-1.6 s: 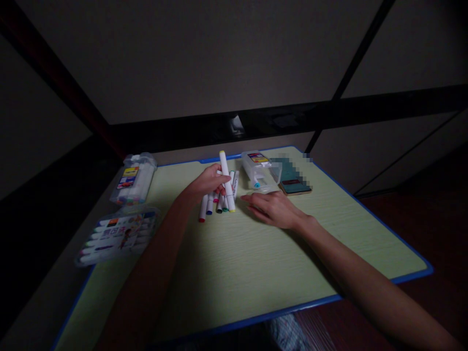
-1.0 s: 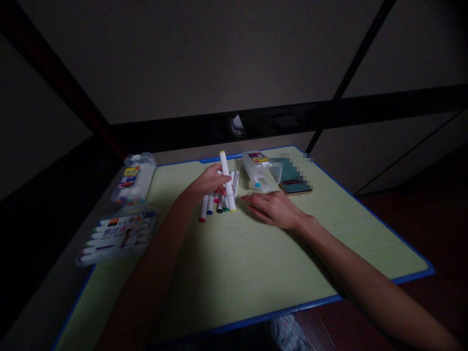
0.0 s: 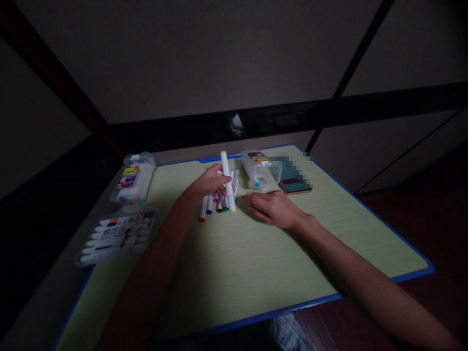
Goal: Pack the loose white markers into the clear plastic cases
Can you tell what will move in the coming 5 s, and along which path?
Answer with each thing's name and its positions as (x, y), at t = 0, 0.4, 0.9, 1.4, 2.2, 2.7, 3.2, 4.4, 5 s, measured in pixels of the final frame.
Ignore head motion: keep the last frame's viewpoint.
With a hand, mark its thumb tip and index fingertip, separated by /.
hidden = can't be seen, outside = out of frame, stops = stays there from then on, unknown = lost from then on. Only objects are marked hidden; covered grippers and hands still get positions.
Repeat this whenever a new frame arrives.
white marker with yellow end: (228, 181) (228, 182) (228, 182) (228, 180) (239, 187) (246, 186) (256, 196) (267, 182) (261, 183)
left hand: (230, 180)/(229, 176) (231, 180)/(230, 176) (231, 180)/(230, 176) (230, 179)/(230, 174) (240, 182)/(240, 178) (250, 180)/(244, 177) (258, 182)/(254, 191) (260, 209)/(260, 215) (262, 212)/(260, 215)
right hand: (249, 208)/(241, 200) (250, 208)/(240, 200) (250, 208)/(241, 200) (251, 206)/(242, 199) (248, 209)/(234, 197) (253, 206)/(241, 196) (260, 206)/(248, 198) (265, 188)/(265, 184) (263, 189)/(260, 182)

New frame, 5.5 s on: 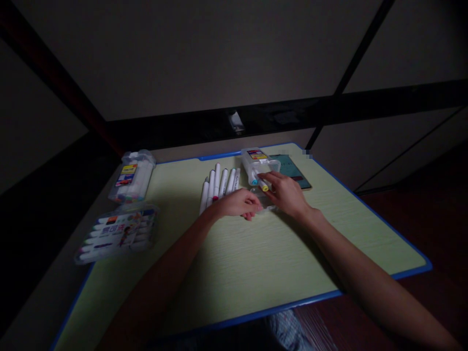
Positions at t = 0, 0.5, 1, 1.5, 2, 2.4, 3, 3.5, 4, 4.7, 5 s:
left hand: (262, 210)/(259, 213) (260, 210)/(261, 213) (260, 210)/(261, 213) (262, 210)/(261, 214) (262, 209)/(260, 213) (262, 210)/(261, 213) (262, 211)/(261, 214) (262, 211)/(261, 214) (254, 197)/(253, 200) (205, 188)/(199, 192) (206, 190)/(200, 195)
right hand: (267, 189)/(258, 178) (266, 188)/(256, 175) (270, 186)/(256, 179) (268, 186)/(260, 178) (266, 187)/(258, 176) (265, 187)/(257, 175) (266, 187)/(258, 176) (266, 187)/(257, 176) (268, 183)/(258, 173) (248, 213)/(243, 213) (247, 215)/(244, 215)

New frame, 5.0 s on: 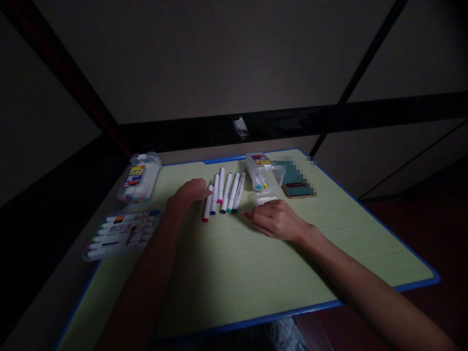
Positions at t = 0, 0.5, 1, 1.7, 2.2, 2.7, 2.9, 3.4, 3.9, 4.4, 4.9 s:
white marker with red end: (208, 202) (208, 202) (205, 199) (223, 171) (249, 179) (260, 189) (261, 193) (265, 197) (266, 199) (270, 200) (285, 203)
left hand: (210, 193)/(205, 198) (211, 194)/(205, 198) (210, 191)/(205, 192) (221, 158)/(223, 162) (240, 163)/(249, 165) (251, 175)/(259, 177) (257, 177)/(265, 178) (263, 178)/(265, 185) (264, 178)/(269, 186) (268, 181)/(270, 191) (266, 189)/(267, 204)
right hand: (252, 219)/(248, 219) (244, 228)/(243, 228) (244, 228)/(244, 228) (246, 223)/(247, 224) (255, 206)/(256, 207) (262, 204)/(253, 186) (260, 210)/(248, 196) (264, 216)/(252, 201) (264, 216)/(255, 203) (263, 214)/(259, 204) (275, 212)/(275, 206)

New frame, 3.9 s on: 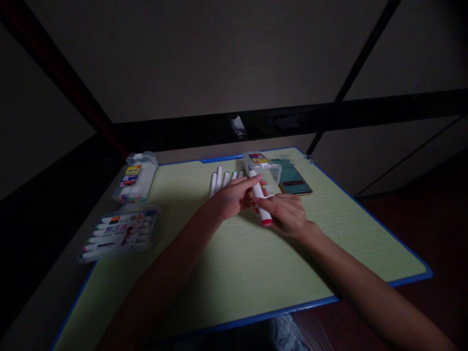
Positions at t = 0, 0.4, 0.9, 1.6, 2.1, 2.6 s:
white marker with red end: (260, 198) (264, 200) (277, 203) (273, 181) (268, 180) (266, 182)
left hand: (260, 177)/(265, 185) (264, 180)/(266, 190) (262, 187)/(264, 203) (264, 216)/(265, 219) stops
right hand: (260, 215)/(250, 202) (259, 213)/(255, 203) (271, 210)/(270, 204) (273, 187)/(272, 180) (270, 185)/(267, 178) (269, 187)/(265, 179)

